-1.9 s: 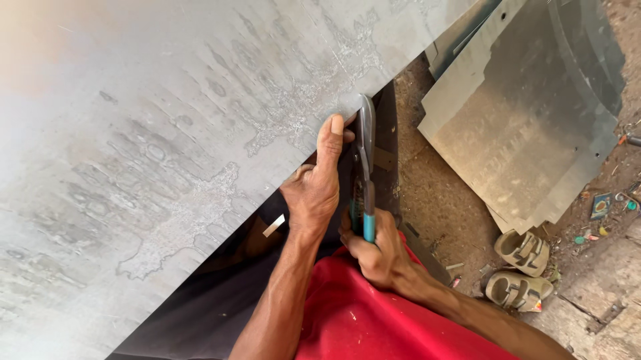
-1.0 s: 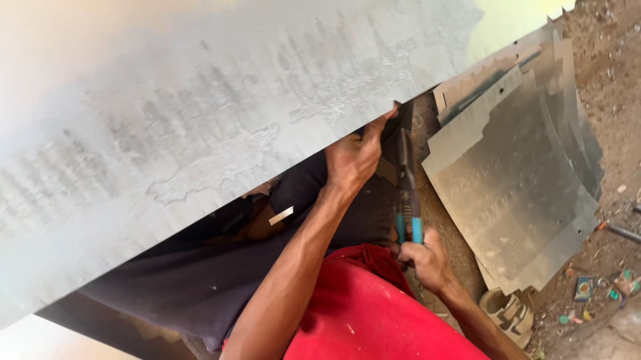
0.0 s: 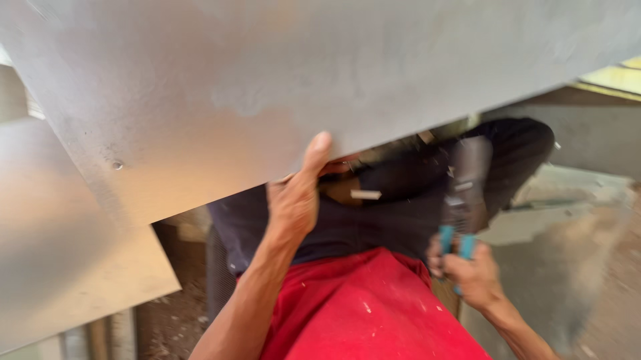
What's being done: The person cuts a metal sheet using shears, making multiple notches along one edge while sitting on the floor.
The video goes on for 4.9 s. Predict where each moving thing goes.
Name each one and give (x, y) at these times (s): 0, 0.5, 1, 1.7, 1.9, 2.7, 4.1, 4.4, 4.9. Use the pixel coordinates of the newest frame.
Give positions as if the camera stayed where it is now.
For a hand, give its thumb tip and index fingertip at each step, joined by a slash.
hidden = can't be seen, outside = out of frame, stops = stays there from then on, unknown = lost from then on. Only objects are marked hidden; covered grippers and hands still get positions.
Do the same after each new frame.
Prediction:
large stained metal sheet with embossed ring: (290, 75) (296, 90) (311, 79) (326, 72) (319, 72) (381, 101) (363, 38) (366, 41) (374, 46)
tin snips with teal handles: (461, 205) (441, 181) (475, 185) (487, 177) (469, 220) (465, 256) (465, 256) (465, 256) (455, 256)
small dark metal marking gauge: (522, 221) (522, 221) (522, 221) (522, 221) (522, 221) (504, 140) hidden (537, 148) (496, 181)
left hand: (317, 140)/(323, 138) (361, 146)/(372, 141) (402, 150)/(406, 146) (451, 128)/(445, 132) (480, 135)/(465, 139) (276, 164)/(279, 151) (450, 157)/(439, 168) (447, 171)/(442, 178) (459, 168)/(447, 169)
right hand: (443, 257)/(432, 250) (476, 241)/(461, 222) (484, 256)/(461, 222) (492, 232)/(498, 226) (466, 273)/(463, 261) (551, 116)/(549, 126) (514, 239)/(507, 235) (592, 158)/(578, 138) (462, 252)/(456, 246)

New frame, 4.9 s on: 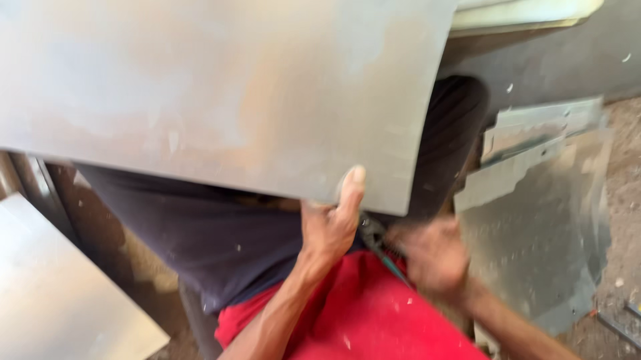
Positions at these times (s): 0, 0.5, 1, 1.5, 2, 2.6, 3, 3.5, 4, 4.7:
large stained metal sheet with embossed ring: (225, 90) (304, 88) (330, 89) (331, 89) (293, 99) (229, 130) (221, 138) (220, 133) (191, 125) (159, 159)
tin snips with teal handles: (379, 243) (393, 243) (460, 193) (457, 182) (428, 238) (308, 241) (305, 237) (279, 235) (270, 228) (302, 235)
small dark metal marking gauge: (406, 151) (395, 177) stops
small metal offcut strip: hidden hidden hidden hidden hidden hidden hidden (256, 225) (215, 237) hidden
left hand: (350, 164)/(345, 167) (395, 156)/(394, 155) (432, 140)/(433, 142) (429, 141)/(431, 142) (388, 158)/(383, 153) (254, 231)/(257, 226) (253, 235)/(257, 237) (267, 239)/(266, 243) (232, 252)/(220, 246) (180, 253)/(188, 244)
right hand: (399, 231)/(390, 228) (419, 260)/(417, 259) (459, 261)/(431, 235) (453, 250)/(434, 233) (433, 272)/(422, 262) (378, 268)/(338, 244) (366, 256)/(362, 248) (351, 258)/(341, 246) (337, 250)/(336, 242) (369, 244)/(340, 231)

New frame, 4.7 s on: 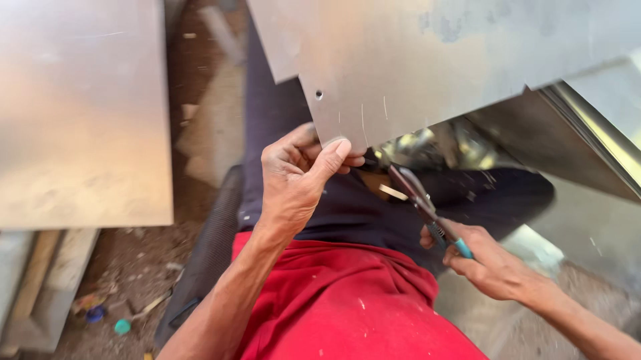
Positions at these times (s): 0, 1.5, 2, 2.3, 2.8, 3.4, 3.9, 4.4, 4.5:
large stained metal sheet with embossed ring: (421, 55) (536, 92) (527, 97) (490, 73) (446, 52) (445, 15) (479, 4) outside outside
tin snips with teal handles: (426, 210) (490, 239) (480, 233) (470, 226) (447, 198) (419, 224) (438, 236) (451, 258) (451, 258)
left hand: (346, 146)/(351, 144) (554, 195)/(551, 185) (551, 194)/(547, 187) (530, 186)/(525, 182) (448, 140)/(445, 131) (472, 135)/(460, 131) (374, 40)/(373, 61) outside outside
right hand: (449, 258)/(424, 230) (494, 273)/(489, 234) (477, 261)/(470, 246) (454, 249)/(448, 246) (476, 233)/(463, 220) (445, 266)/(442, 260) (464, 251)/(461, 237) (460, 162)/(428, 145) (472, 167)/(463, 161)

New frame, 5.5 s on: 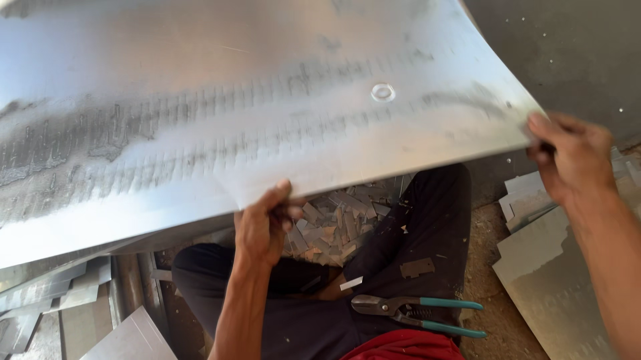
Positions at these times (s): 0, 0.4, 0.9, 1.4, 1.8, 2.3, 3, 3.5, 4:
large stained metal sheet with embossed ring: (250, 100) (260, 96) (309, 94) (379, 131) (372, 143) (372, 145) (365, 155) (334, 167) (291, 219)
tin snips with teal handles: (413, 312) (413, 312) (413, 312) (413, 312) (413, 312) (413, 312) (413, 312) (420, 293) (444, 289)
small dark metal marking gauge: (417, 268) (417, 268) (417, 268) (523, 277) (545, 224) (595, 254) (548, 231) (444, 229) (444, 229)
left hand: (283, 180)/(293, 185) (259, 192)/(261, 199) (353, 179)/(336, 146) (403, 198)/(428, 177) (420, 210)/(477, 183) (423, 217)/(478, 187) (419, 215)/(469, 188) (443, 191)/(445, 193) (279, 277)/(277, 270)
right hand: (539, 122)/(538, 123) (539, 115)/(538, 111) (479, 181)/(471, 181) (505, 276)/(507, 266) (545, 230)/(552, 218) (598, 245)/(590, 236) (515, 229)/(518, 220) (457, 319)/(451, 282) (467, 324)/(470, 310)

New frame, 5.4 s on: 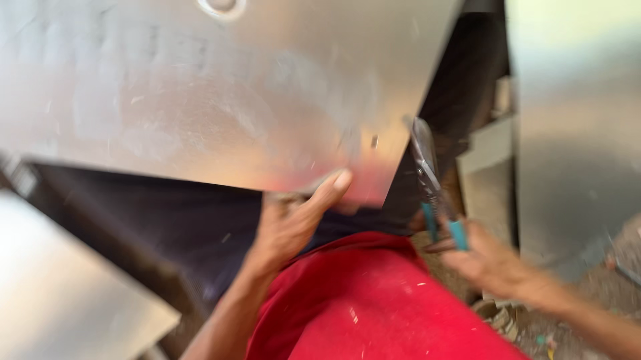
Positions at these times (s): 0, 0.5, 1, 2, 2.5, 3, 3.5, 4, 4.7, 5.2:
large stained metal sheet with embossed ring: (220, 85) (268, 69) (256, 73) (236, 62) (186, 30) outside outside outside stops
tin snips with teal handles: (433, 188) (414, 177) (405, 171) (398, 213) (357, 205) (401, 182) stops
large plain metal sheet: (581, 130) (581, 130) (581, 130) (581, 130) (581, 130) (581, 130) (581, 130) (581, 130) (613, 146) outside
left hand: (343, 178)/(343, 178) (394, 123)/(391, 118) (380, 147)/(371, 140) (364, 153)/(355, 144) (372, 135)/(355, 100) outside (84, 19)/(102, 57) (396, 138)/(383, 156) (552, 97)/(530, 109) (535, 28)/(511, 67)
right hand: (443, 261)/(420, 227) (400, 250)/(376, 206) (393, 232)/(379, 218) (396, 228)/(390, 227) (384, 241)/(388, 233) (375, 106)/(364, 114) outside (487, 205)/(473, 210) (487, 240)/(481, 241) (532, 182)/(527, 182)

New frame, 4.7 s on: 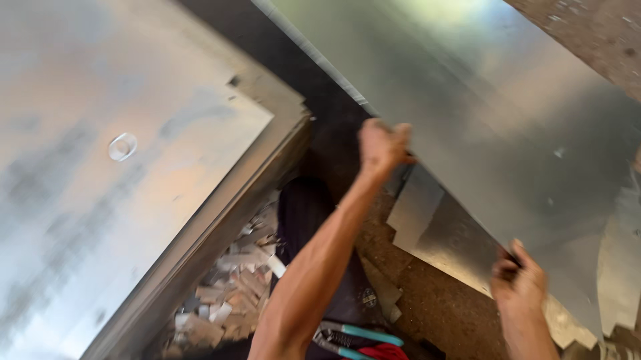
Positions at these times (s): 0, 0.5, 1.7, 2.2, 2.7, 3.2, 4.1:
tin snips with teal handles: (340, 340) (340, 340) (340, 340) (340, 340) (340, 340) (340, 340) (357, 275)
large plain metal sheet: (481, 130) (187, 154) (141, 265) (160, 250) (163, 258) (173, 254) (161, 319)
small dark metal marking gauge: hidden hidden (350, 222) (332, 179) (323, 183) (321, 182) (333, 207)
left hand: (409, 122)/(403, 142) (212, 251)/(233, 266) (268, 231)/(255, 183) (251, 258)/(257, 203) (255, 259)/(257, 207) (260, 255)/(260, 203) outside/(303, 352)
right hand: (517, 244)/(515, 246) (455, 202)/(453, 203) (335, 230)/(333, 216) (328, 187)/(326, 174) (314, 181)/(324, 169) (311, 190)/(312, 185) (367, 298)/(381, 267)

